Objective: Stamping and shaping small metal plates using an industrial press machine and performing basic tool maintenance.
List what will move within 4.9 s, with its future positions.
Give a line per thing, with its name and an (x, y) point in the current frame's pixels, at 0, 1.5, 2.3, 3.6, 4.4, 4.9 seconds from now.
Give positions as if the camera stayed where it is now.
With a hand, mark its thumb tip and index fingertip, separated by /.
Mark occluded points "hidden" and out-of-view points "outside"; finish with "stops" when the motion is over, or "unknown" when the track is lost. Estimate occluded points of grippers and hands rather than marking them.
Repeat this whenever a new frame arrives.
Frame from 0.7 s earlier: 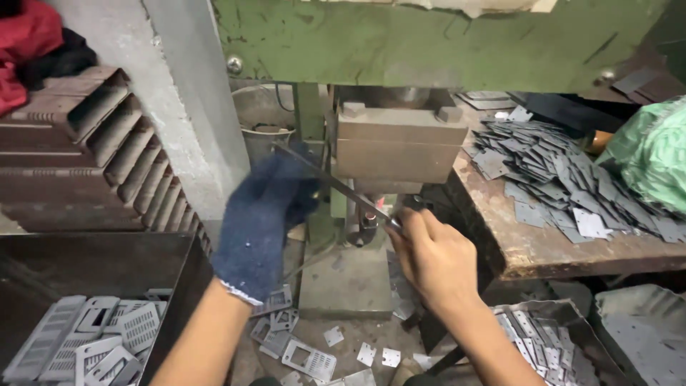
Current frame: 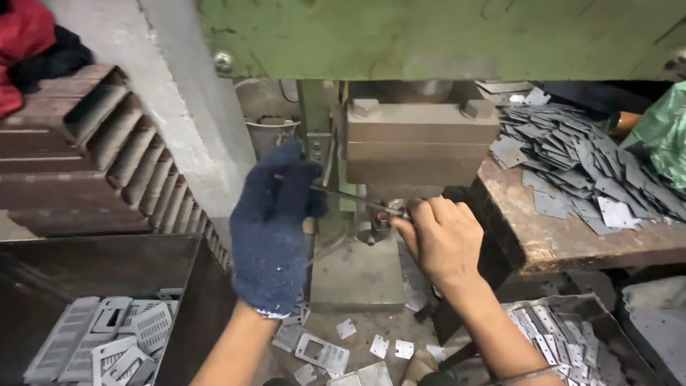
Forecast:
long flat metal file: (364, 202) (406, 217) (416, 219) (401, 249) (408, 255) (387, 270)
left hand: (306, 186)/(299, 155) (365, 202)/(350, 174) (376, 225)/(367, 216) (401, 263)/(410, 258) (405, 251)/(428, 261) (388, 241)/(416, 250)
right hand: (394, 223)/(416, 212) (425, 235)/(446, 231) (433, 221)/(441, 209) (401, 312)/(402, 313) (398, 302)/(405, 285) (387, 281)/(377, 285)

